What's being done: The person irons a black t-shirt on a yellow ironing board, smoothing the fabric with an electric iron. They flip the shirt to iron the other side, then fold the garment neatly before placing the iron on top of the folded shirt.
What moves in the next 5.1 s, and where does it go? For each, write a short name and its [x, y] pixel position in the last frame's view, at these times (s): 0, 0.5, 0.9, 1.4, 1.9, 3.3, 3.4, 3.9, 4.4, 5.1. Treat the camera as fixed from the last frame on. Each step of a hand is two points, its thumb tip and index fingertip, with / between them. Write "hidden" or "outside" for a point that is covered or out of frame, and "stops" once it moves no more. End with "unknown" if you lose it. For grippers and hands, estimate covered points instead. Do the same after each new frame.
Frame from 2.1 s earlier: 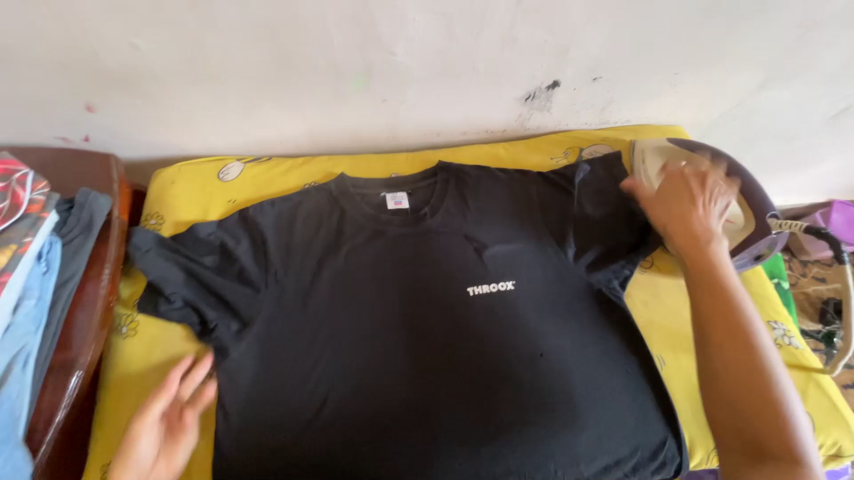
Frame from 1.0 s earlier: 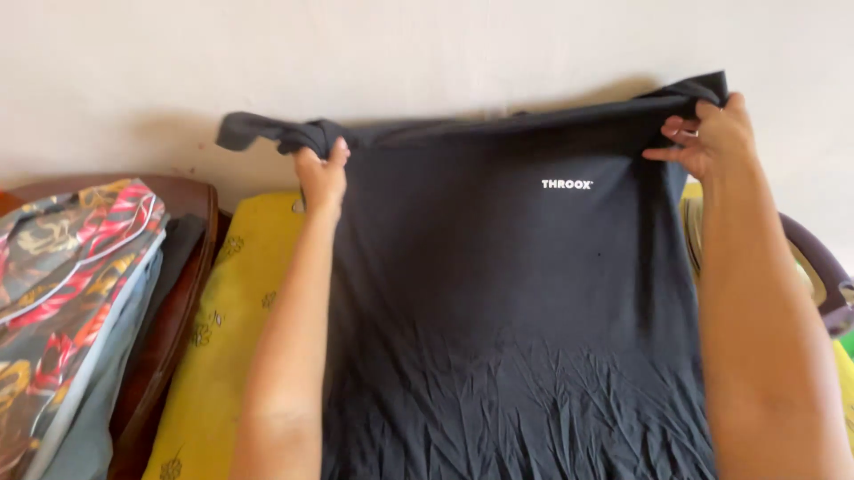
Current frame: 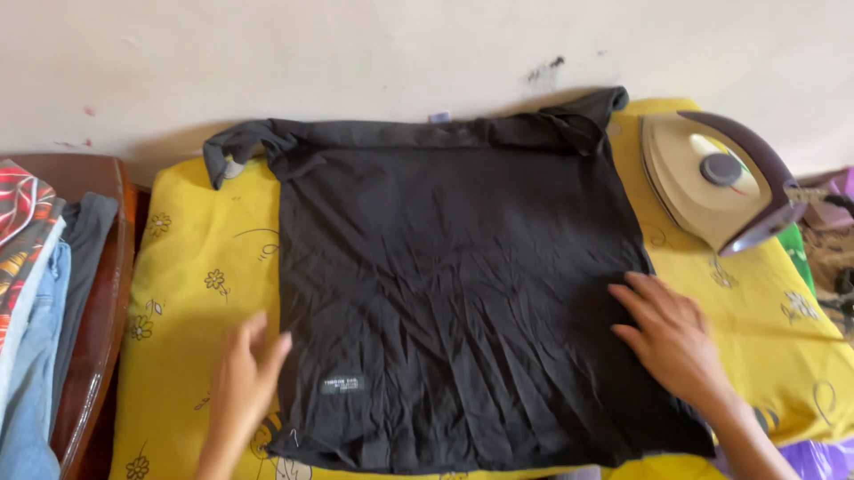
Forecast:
black t-shirt: [460, 280] [464, 277] [485, 279] [480, 278] [468, 282] [458, 274] [459, 275] [439, 264] [441, 273] [441, 273]
cream and purple electric iron: [714, 180] [714, 180] [714, 180] [714, 180] [714, 180] [714, 180] [714, 180] [714, 180] [714, 180] [600, 311]
left hand: [286, 341]/[264, 315] [269, 478]/[262, 435] [267, 478]/[266, 463] outside [241, 278]/[239, 256] [381, 234]/[361, 201] [399, 247]/[373, 211] [540, 409]/[548, 335] [646, 385]/[667, 327] outside/[714, 407]
right hand: [617, 331]/[616, 287] [714, 397]/[734, 389] [733, 398]/[731, 380] [727, 397]/[718, 375] [639, 208]/[624, 199] [564, 206]/[593, 175] [573, 218]/[618, 185] [642, 368]/[676, 321] [739, 119]/[780, 98] [567, 308]/[611, 282]

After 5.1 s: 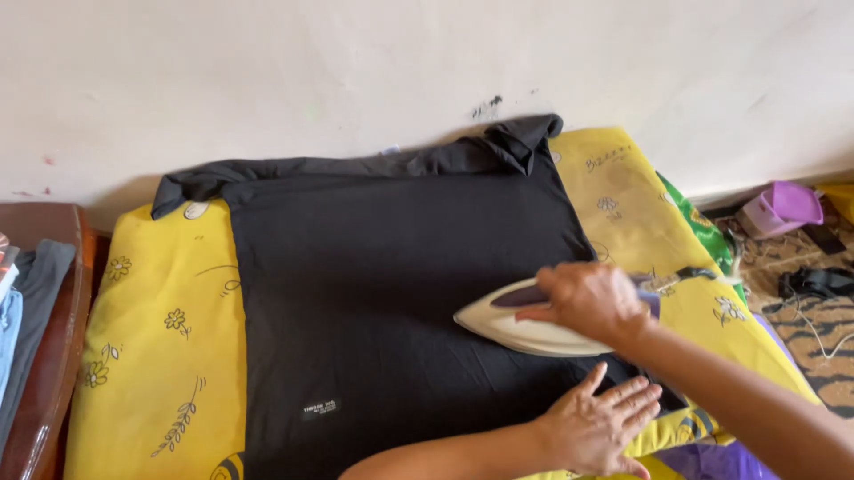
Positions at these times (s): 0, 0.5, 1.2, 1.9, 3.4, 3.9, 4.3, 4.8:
black t-shirt: [407, 293] [407, 293] [407, 293] [409, 286] [445, 311] [411, 298] [411, 246] [392, 248]
cream and purple electric iron: [547, 317] [547, 238] [552, 297] [563, 349] [374, 277] [293, 236] [301, 311] [320, 358]
left hand: [650, 475]/[658, 402] outside/[664, 416] outside/[683, 440] [257, 431]/[228, 439] [243, 466]/[219, 442] [242, 475]/[217, 450] stops
right hand: [516, 316]/[554, 290] [514, 231]/[548, 202] [522, 301]/[556, 263] [529, 354]/[566, 323] [327, 283]/[361, 248] [237, 219]/[281, 195] [261, 282]/[246, 253] [273, 332]/[260, 303]

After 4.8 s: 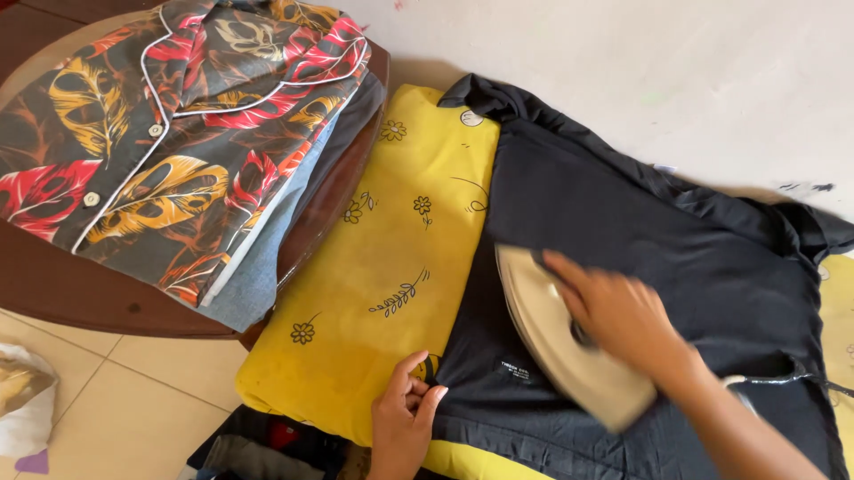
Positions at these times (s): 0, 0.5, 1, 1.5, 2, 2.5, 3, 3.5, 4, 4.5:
black t-shirt: [654, 273] [657, 290] [649, 276] [646, 289] [649, 299] [632, 295] [630, 299] [643, 310] [632, 313] [610, 317]
cream and purple electric iron: [574, 336] [516, 231] [593, 353] [615, 387] [491, 336] [614, 395] [700, 363] outside [688, 425] outside
left hand: [439, 389]/[428, 354] [440, 387]/[426, 352] [440, 389]/[424, 353] [438, 387]/[421, 350] [424, 418]/[384, 357] [445, 388]/[420, 370] [422, 382]/[408, 390] [413, 380]/[398, 383] [405, 374]/[388, 379] [393, 375]/[376, 377]
right hand: [559, 290]/[546, 255] [502, 179]/[498, 154] [579, 321]/[593, 293] [603, 366]/[616, 342] [464, 311]/[495, 291] [612, 387]/[643, 358] [689, 353]/[718, 334] outside [675, 414]/[714, 401] outside

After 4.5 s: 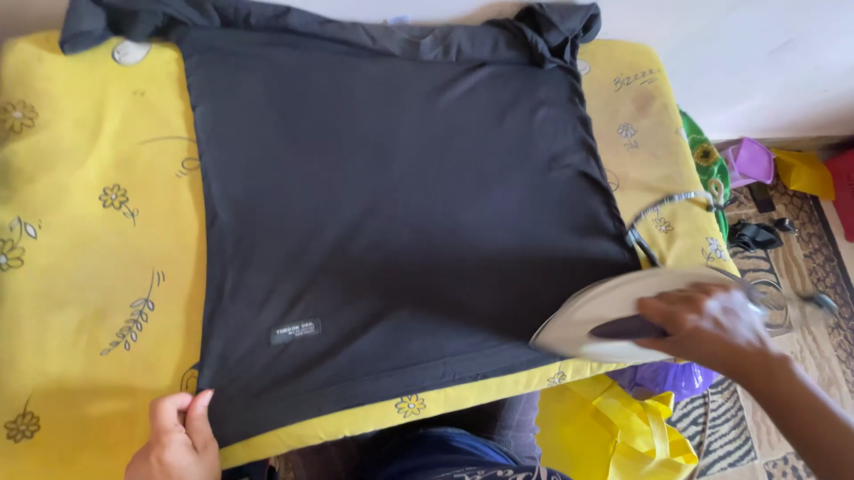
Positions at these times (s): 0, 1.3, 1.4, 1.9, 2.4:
cream and purple electric iron: [640, 317] [644, 298] [624, 234] [583, 339] [489, 342]
left hand: [205, 390]/[186, 402] [518, 409]/[540, 352] [520, 411]/[536, 357] [218, 377]/[187, 404] [217, 389]/[194, 425]
right hand: [628, 340]/[654, 325] [631, 260]/[672, 274] [611, 204]/[659, 209] [575, 371]/[588, 343] [468, 352]/[509, 334]

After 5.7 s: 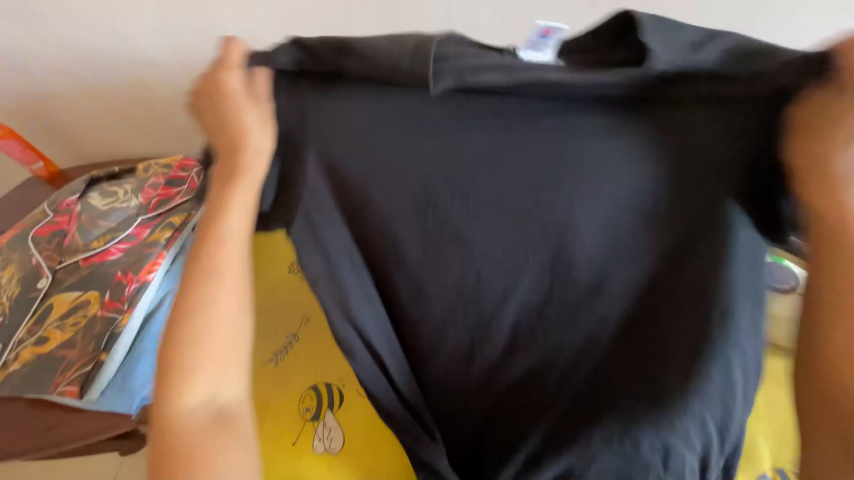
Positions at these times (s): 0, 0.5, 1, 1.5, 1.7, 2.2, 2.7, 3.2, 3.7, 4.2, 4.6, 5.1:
black t-shirt: [527, 240] [502, 324] [512, 355] [512, 369] [510, 353] [508, 350] [508, 338] [498, 323] [500, 327] [493, 321] [496, 339] [496, 339]
left hand: [259, 88]/[245, 69] [374, 361]/[349, 388] [363, 452]/[335, 419] unknown

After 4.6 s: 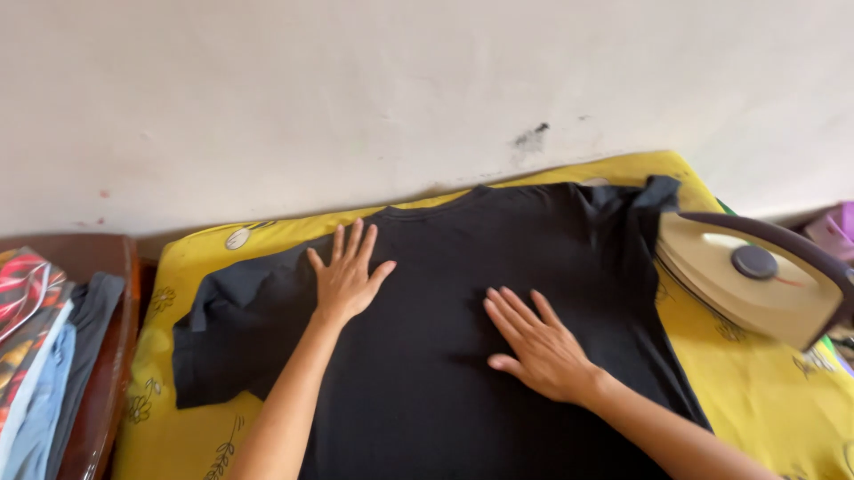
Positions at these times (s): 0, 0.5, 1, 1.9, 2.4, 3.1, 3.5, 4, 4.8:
black t-shirt: [460, 347] [460, 347] [460, 347] [475, 354] [471, 365] [463, 386] [444, 379] [444, 379] [472, 434]
cream and purple electric iron: [750, 276] [750, 276] [760, 244] [595, 251] [548, 366] [443, 333] [377, 262] [426, 261] [352, 419]
left hand: [393, 262]/[374, 228] [375, 339]/[356, 303] outside/[255, 455] [292, 471]/[260, 450] unknown
right hand: [496, 348]/[498, 291] [760, 277]/[767, 234] [769, 242]/[807, 228] [559, 217]/[617, 224] [522, 357]/[566, 334] [412, 337]/[446, 301] [328, 260]/[373, 232] [392, 262]/[429, 232] [297, 434]/[347, 388]

